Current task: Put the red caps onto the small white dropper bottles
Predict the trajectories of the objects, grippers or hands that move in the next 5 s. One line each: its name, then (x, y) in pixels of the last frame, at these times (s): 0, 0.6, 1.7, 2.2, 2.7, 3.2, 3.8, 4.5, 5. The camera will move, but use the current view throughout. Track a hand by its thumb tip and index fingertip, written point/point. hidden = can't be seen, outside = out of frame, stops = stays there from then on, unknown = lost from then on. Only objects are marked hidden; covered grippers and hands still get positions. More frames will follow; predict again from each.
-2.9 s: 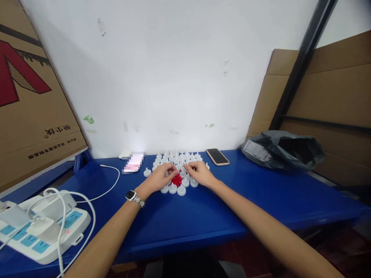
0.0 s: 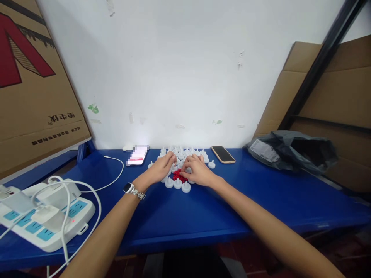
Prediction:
white dropper bottle: (173, 167) (180, 164) (191, 166) (197, 184) stops
small red cap: (180, 172) (185, 158) (192, 158) (195, 167) (197, 176) stops
left hand: (177, 156)/(176, 164) (181, 170)/(182, 165) (191, 172)/(189, 159) (192, 186)/(189, 183) (178, 165)/(178, 166) (183, 165)/(183, 162) (179, 165)/(178, 166) (181, 165)/(180, 166) (181, 164)/(181, 164)
right hand: (180, 174)/(183, 174) (186, 158)/(187, 161) (192, 159)/(200, 163) (196, 180)/(199, 180) (188, 166)/(189, 165) (181, 158)/(180, 159) (186, 166)/(186, 166) (183, 159)/(179, 159) (183, 156)/(179, 157)

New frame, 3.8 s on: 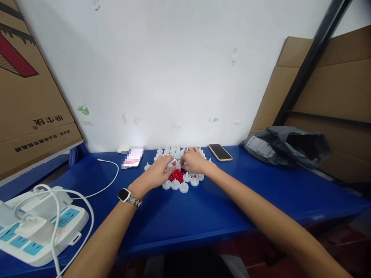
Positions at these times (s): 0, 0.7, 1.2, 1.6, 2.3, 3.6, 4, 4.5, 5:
white dropper bottle: (172, 164) (174, 164) (175, 162) (178, 163) (185, 156) (182, 167) (182, 167) (182, 167) hidden
small red cap: hidden (178, 159) (178, 156) (181, 158) (188, 150) (183, 163) hidden hidden hidden
left hand: (176, 166)/(175, 167) (178, 166)/(177, 166) (178, 165)/(178, 164) (181, 166)/(180, 165) (178, 160)/(178, 156) (176, 156)/(177, 158) (178, 157)/(178, 162) (177, 164)/(178, 163) (176, 164)/(178, 164)
right hand: (183, 166)/(184, 166) (180, 160)/(176, 159) (179, 156)/(176, 158) (180, 157)/(185, 159) (187, 152)/(191, 153) (189, 166)/(189, 168) (186, 169)/(188, 170) (186, 170)/(187, 170) (184, 170)/(184, 170)

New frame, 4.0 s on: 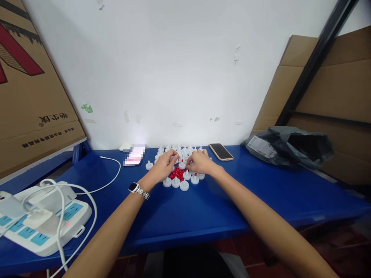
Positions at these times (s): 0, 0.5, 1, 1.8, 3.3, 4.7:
left hand: (178, 155)/(179, 160) (178, 162)/(178, 161) (176, 163)/(179, 162) (180, 161)/(179, 162) (176, 162)/(174, 163) (185, 168)/(184, 164)
right hand: (186, 167)/(189, 169) (186, 168)/(187, 169) (184, 168)/(185, 168) (183, 156)/(185, 156) (185, 161)/(189, 163) (184, 160)/(185, 161)

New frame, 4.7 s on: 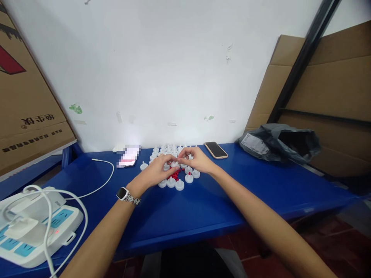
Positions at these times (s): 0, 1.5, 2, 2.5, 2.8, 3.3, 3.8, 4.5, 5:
white dropper bottle: hidden hidden hidden hidden hidden hidden hidden (160, 162) (168, 161)
left hand: (180, 168)/(179, 164) (175, 159)/(176, 158) (179, 159)/(180, 156) (170, 159)/(170, 162) (170, 160)/(170, 162) (163, 160)/(165, 161) (166, 163)/(165, 164) (162, 153)/(164, 158) (172, 165)/(172, 159)
right hand: (179, 159)/(179, 161) (177, 152)/(180, 156) (179, 150)/(183, 159) (185, 162)/(184, 165) (187, 168)/(188, 171) (173, 158)/(174, 160) (171, 156)/(172, 158) (168, 158)/(170, 159) (170, 152)/(171, 155)

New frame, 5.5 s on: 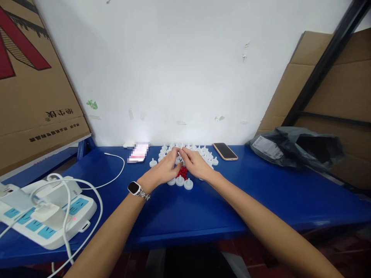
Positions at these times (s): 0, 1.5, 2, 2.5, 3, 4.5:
white dropper bottle: (179, 158) (177, 162) (186, 163) hidden hidden hidden
white dropper bottle: (172, 181) (171, 180) (176, 167) (177, 159) (180, 160) hidden
left hand: (182, 163)/(182, 156) (175, 177)/(173, 175) (180, 161)/(177, 164) (183, 158)/(180, 160) (188, 164)/(186, 157) (185, 166)/(186, 166)
right hand: (181, 152)/(182, 161) (176, 156)/(177, 157) (191, 171)/(191, 172) (189, 161)/(189, 161) (184, 152)/(184, 154) (198, 171)/(199, 171)

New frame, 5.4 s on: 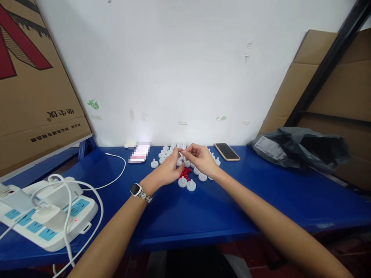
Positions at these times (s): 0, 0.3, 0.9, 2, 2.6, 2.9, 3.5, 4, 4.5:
white dropper bottle: hidden hidden (168, 169) (180, 167) (181, 162) (183, 164) (176, 160) (169, 178) (171, 195)
small red cap: hidden hidden hidden (190, 170) (187, 156) (186, 158) (181, 156) (163, 183) (164, 194)
left hand: (186, 164)/(185, 154) (187, 163)/(187, 150) (169, 167)/(165, 166) (184, 163)/(182, 165) (189, 167)/(185, 159) (189, 168)/(189, 161) (183, 162)/(183, 159) (172, 172)/(170, 172) (179, 190)/(174, 178)
right hand: (181, 152)/(185, 156) (182, 153)/(187, 156) (177, 158)/(178, 159) (190, 172)/(192, 172) (189, 156)/(188, 157) (187, 157)/(190, 160) (181, 156)/(185, 159) (182, 178)/(183, 175) (183, 176)/(183, 177)

